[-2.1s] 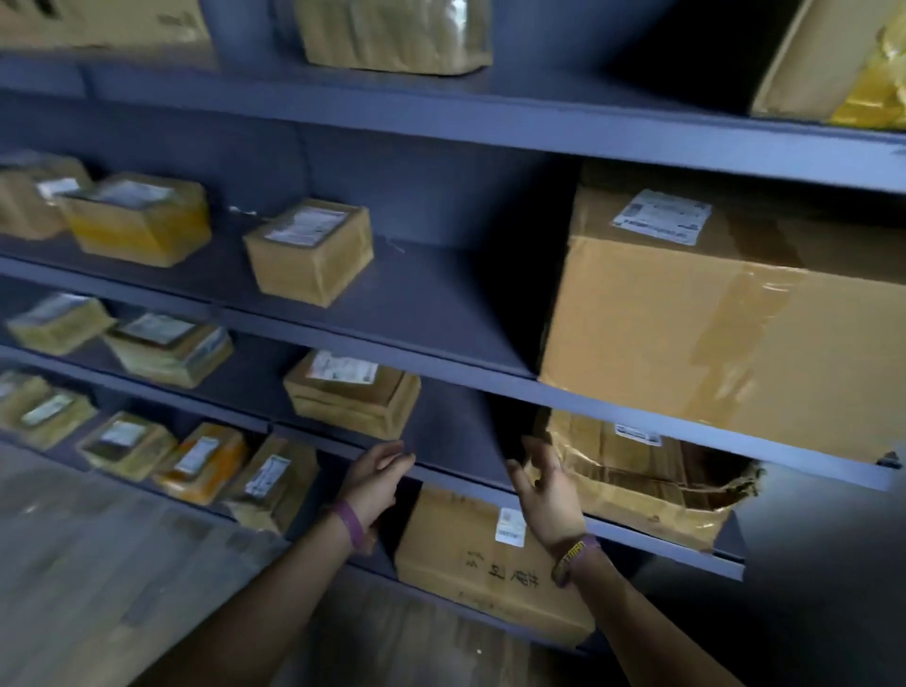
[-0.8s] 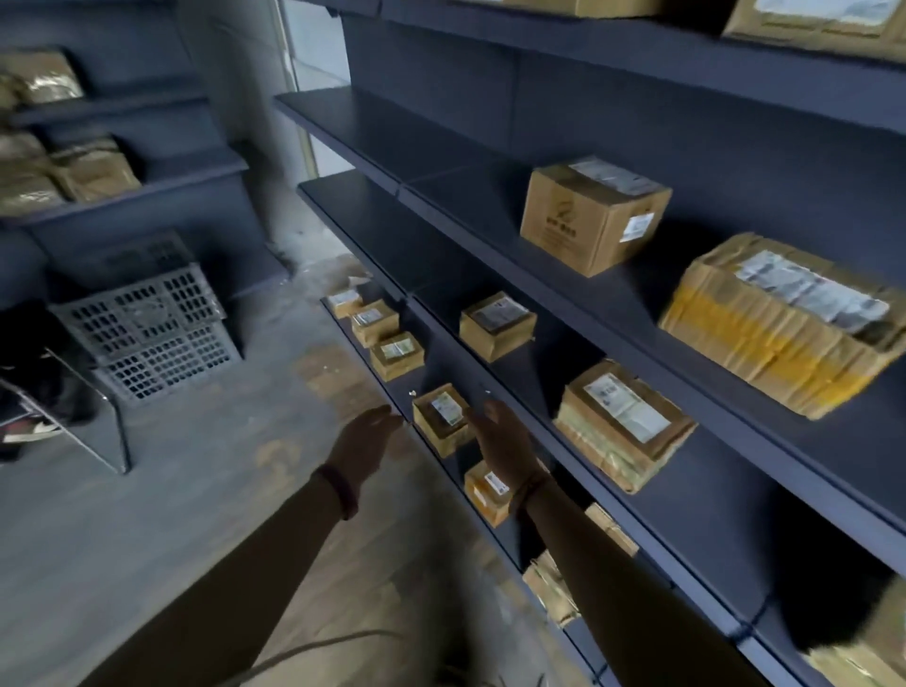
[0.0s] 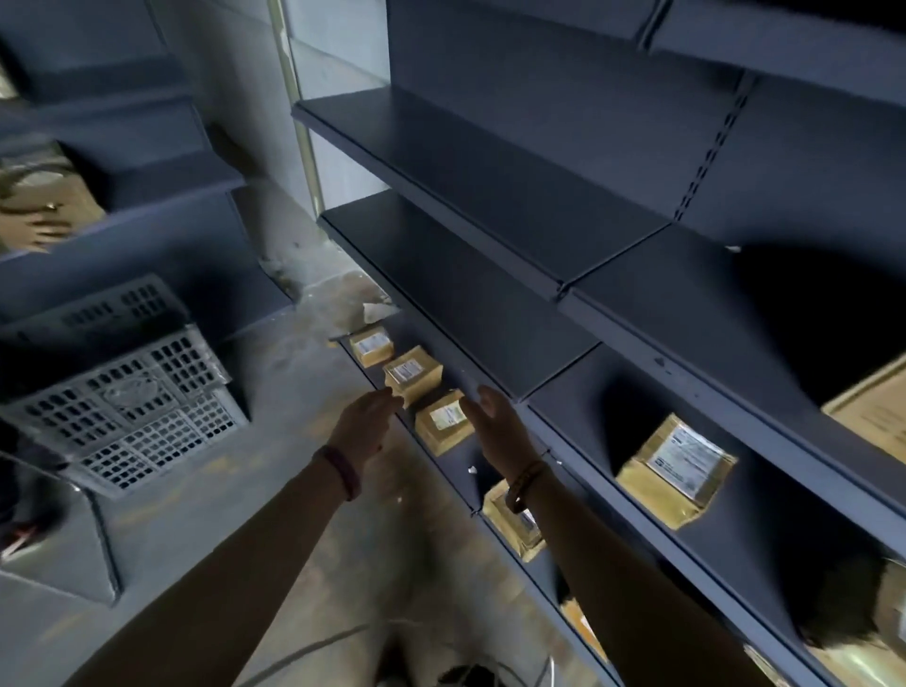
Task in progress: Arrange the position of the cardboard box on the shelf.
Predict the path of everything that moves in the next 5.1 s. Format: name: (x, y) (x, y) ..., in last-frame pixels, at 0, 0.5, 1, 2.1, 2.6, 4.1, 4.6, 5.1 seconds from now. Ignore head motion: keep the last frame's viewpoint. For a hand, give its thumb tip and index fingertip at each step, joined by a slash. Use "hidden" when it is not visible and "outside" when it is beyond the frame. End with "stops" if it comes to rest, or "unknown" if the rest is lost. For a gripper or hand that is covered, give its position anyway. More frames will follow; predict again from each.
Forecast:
right hand: (461, 400)/(467, 386) (379, 271)/(388, 275) (336, 229)/(347, 233) (371, 349)/(379, 353) (375, 342)/(379, 332) (415, 376)/(424, 378) stops

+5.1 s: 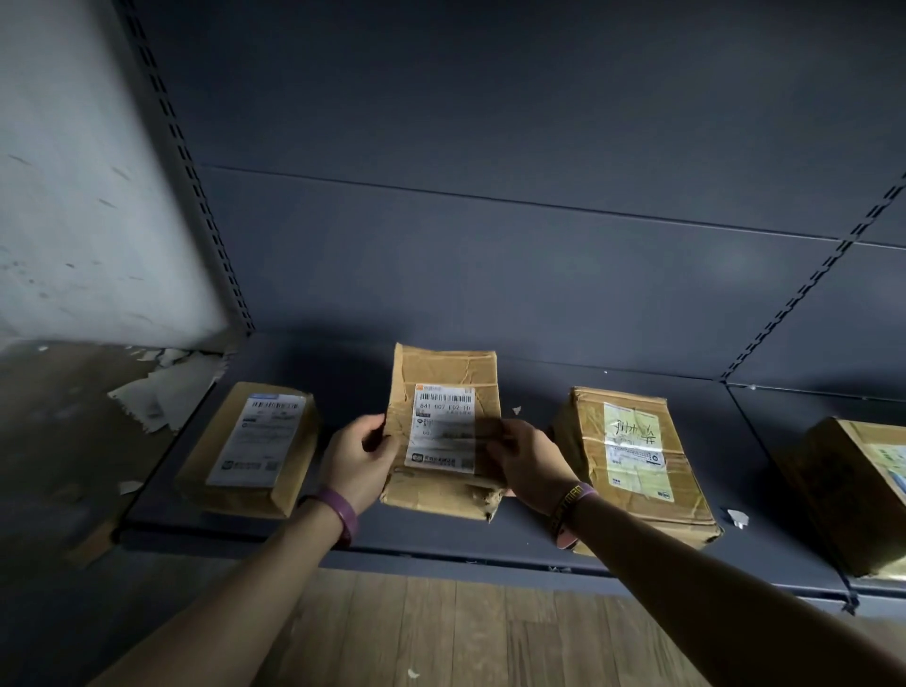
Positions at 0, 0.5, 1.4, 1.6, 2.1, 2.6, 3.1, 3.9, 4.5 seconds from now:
crumpled cardboard box with white label: (443, 429) (425, 434) stops
cardboard box with scribbled yellowish label: (637, 462) (637, 462) (593, 465) (603, 448) (612, 443) (607, 453) stops
square cardboard box with blue and green label: (858, 494) (858, 494) (858, 494) (858, 494) (858, 494) (858, 494) (818, 487) (813, 480) (863, 473)
left hand: (398, 434)/(404, 420) (422, 421)/(421, 394) (597, 483)/(581, 458) (600, 499)/(590, 462) (597, 489)/(587, 451) (650, 431)/(642, 407) outside/(858, 464) outside/(887, 491) outside
right hand: (492, 443)/(488, 426) (535, 442)/(532, 439) (692, 505)/(682, 502) (707, 519)/(699, 503) (717, 517)/(713, 497) (752, 477)/(741, 479) outside outside outside

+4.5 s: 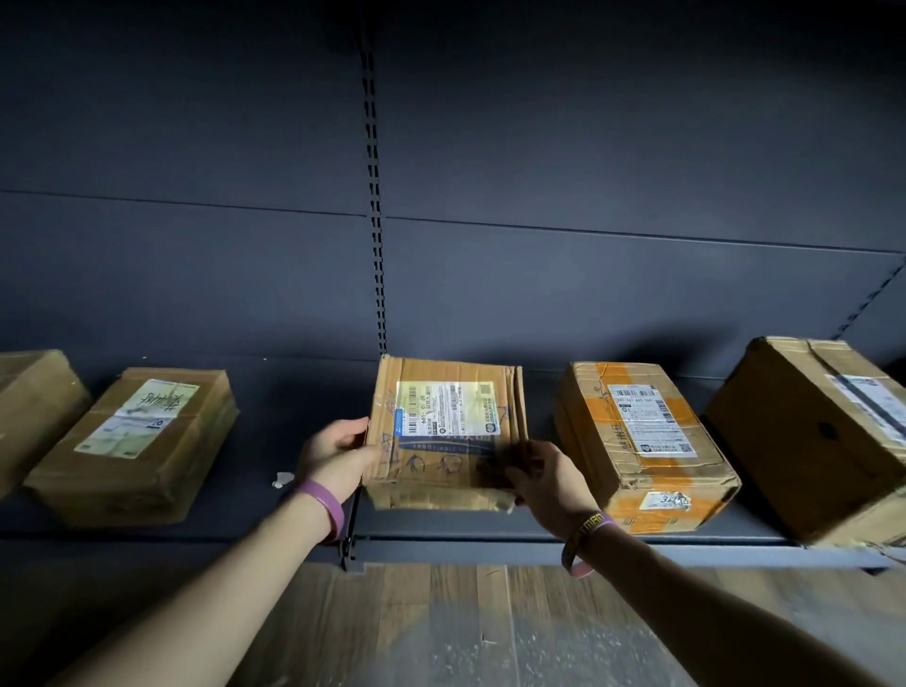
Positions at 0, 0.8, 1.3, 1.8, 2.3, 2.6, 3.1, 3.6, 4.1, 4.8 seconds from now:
square cardboard box with blue and green label: (444, 432) (413, 447) stops
cardboard box with orange tape: (646, 443) (646, 443) (602, 446) (619, 434) (629, 422) (622, 451) (597, 443) stops
tall cardboard box with green marks and split label: (818, 436) (818, 436) (818, 436) (818, 436) (818, 436) (818, 436) (818, 436) (778, 434) (766, 434) (775, 405)
left hand: (379, 456)/(371, 424) (540, 414)/(537, 394) (622, 471)/(624, 465) (638, 494)/(621, 467) (645, 488)/(630, 460) (630, 472)/(632, 458) (774, 434)/(750, 412) (905, 447)/(893, 459) outside/(900, 454) outside
right hand: (509, 468)/(514, 450) (601, 438)/(601, 428) (700, 473)/(697, 455) (708, 505)/(724, 476) (727, 502)/(735, 470) (718, 477)/(704, 466) (846, 432)/(835, 431) outside outside outside

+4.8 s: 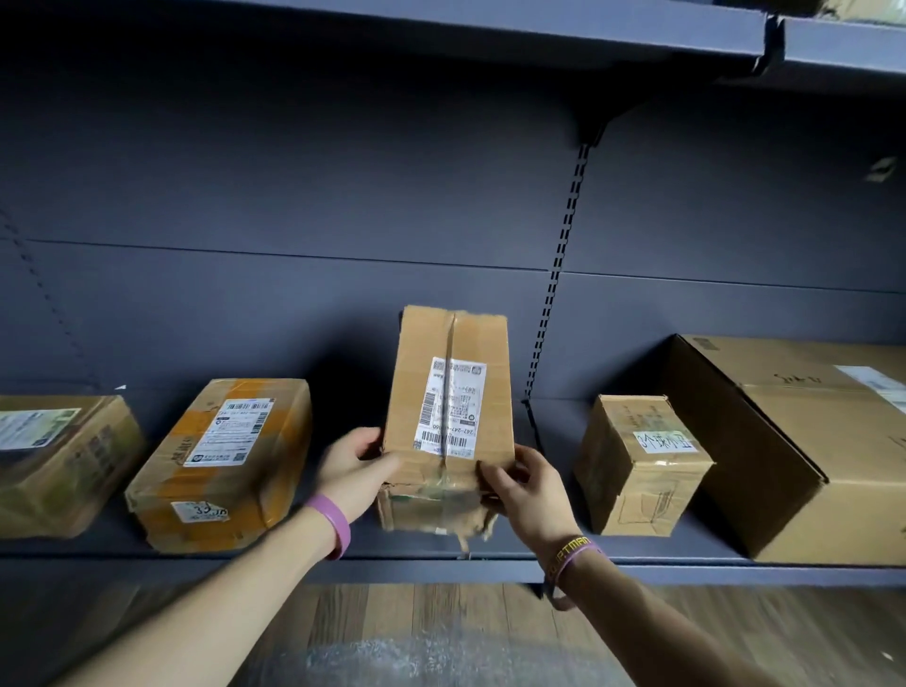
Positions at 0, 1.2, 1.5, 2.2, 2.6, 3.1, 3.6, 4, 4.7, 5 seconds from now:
tall cardboard box with green marks and split label: (449, 419) (375, 433) stops
small cardboard box with handwritten white sticker: (641, 462) (639, 461) (640, 461) (658, 434) (634, 468) (627, 465) stops
large flat cardboard box with black handwriting: (800, 442) (800, 442) (800, 442) (800, 442) (800, 442) (800, 442) (800, 442) (890, 446) outside outside
left hand: (398, 462)/(402, 437) (642, 448)/(643, 454) (639, 454)/(644, 456) (671, 454)/(653, 437) (643, 457)/(618, 454) (798, 398)/(769, 388) outside (889, 430)/(825, 405) (898, 512)/(821, 464) outside/(857, 472)
right hand: (483, 466)/(490, 456) (687, 453)/(667, 467) (690, 456)/(667, 464) (713, 452)/(700, 445) (686, 457)/(668, 462) (852, 382)/(825, 387) outside outside outside outside

